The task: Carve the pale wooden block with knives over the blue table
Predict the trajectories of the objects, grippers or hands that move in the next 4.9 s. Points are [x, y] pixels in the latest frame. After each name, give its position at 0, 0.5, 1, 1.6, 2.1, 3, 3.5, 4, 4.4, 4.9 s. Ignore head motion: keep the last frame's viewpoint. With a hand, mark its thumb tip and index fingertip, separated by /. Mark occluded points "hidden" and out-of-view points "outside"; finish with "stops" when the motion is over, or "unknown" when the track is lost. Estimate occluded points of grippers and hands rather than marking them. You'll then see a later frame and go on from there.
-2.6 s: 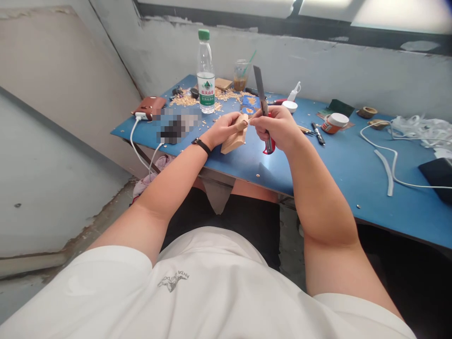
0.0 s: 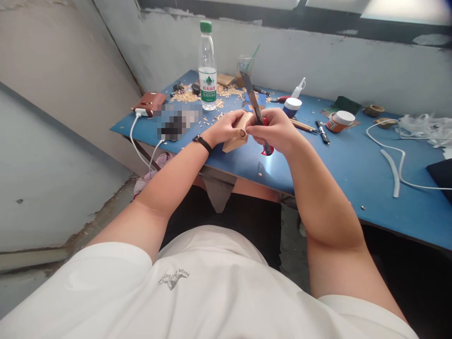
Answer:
red-handled utility knife: [257, 113] [258, 113] [258, 113] [257, 115] [253, 114] [258, 108] [253, 120] [256, 124] [258, 127] [258, 129]
right hand: [237, 136]/[250, 124] [238, 130]/[249, 124] [235, 130]/[250, 124] [235, 130]/[250, 126] [229, 132]/[247, 129] [229, 126]/[246, 121] [228, 128]/[251, 128] unknown

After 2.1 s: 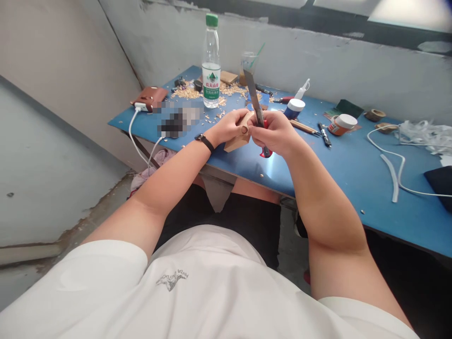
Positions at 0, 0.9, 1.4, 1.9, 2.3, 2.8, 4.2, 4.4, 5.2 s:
red-handled utility knife: [258, 113] [263, 108] [257, 119] [259, 124] [260, 127] stops

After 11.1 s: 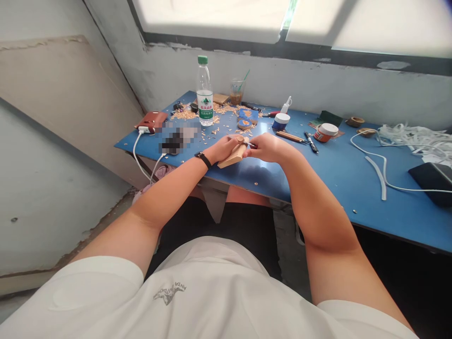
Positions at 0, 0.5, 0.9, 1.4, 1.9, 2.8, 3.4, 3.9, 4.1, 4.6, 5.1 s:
left hand: [241, 140]/[238, 148] [243, 138]/[238, 146] [244, 139]/[239, 147] [242, 137]/[238, 147] [242, 135]/[236, 146] [243, 136]/[238, 146] [244, 128]/[235, 143] [244, 123]/[238, 142] [244, 126]/[242, 142] [245, 127]/[236, 143] [242, 132]/[235, 145]
right hand: [237, 154]/[252, 155] [233, 154]/[253, 155] [237, 154]/[255, 154] [238, 149]/[255, 153] [231, 148]/[254, 156] [238, 151]/[254, 156] [232, 147]/[256, 153] [234, 146]/[251, 152] [233, 144]/[252, 152] [230, 144]/[250, 151] [235, 145]/[252, 150]

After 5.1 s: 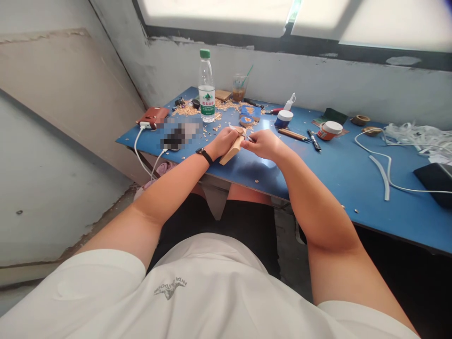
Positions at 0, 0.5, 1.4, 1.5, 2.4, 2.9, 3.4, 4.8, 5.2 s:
left hand: [243, 129]/[236, 142] [246, 119]/[238, 140] [240, 129]/[234, 140] [238, 129]/[237, 141] [244, 132]/[238, 140] [242, 132]/[239, 142] [246, 124]/[240, 141] [249, 131]/[239, 142] [243, 134]/[238, 144]

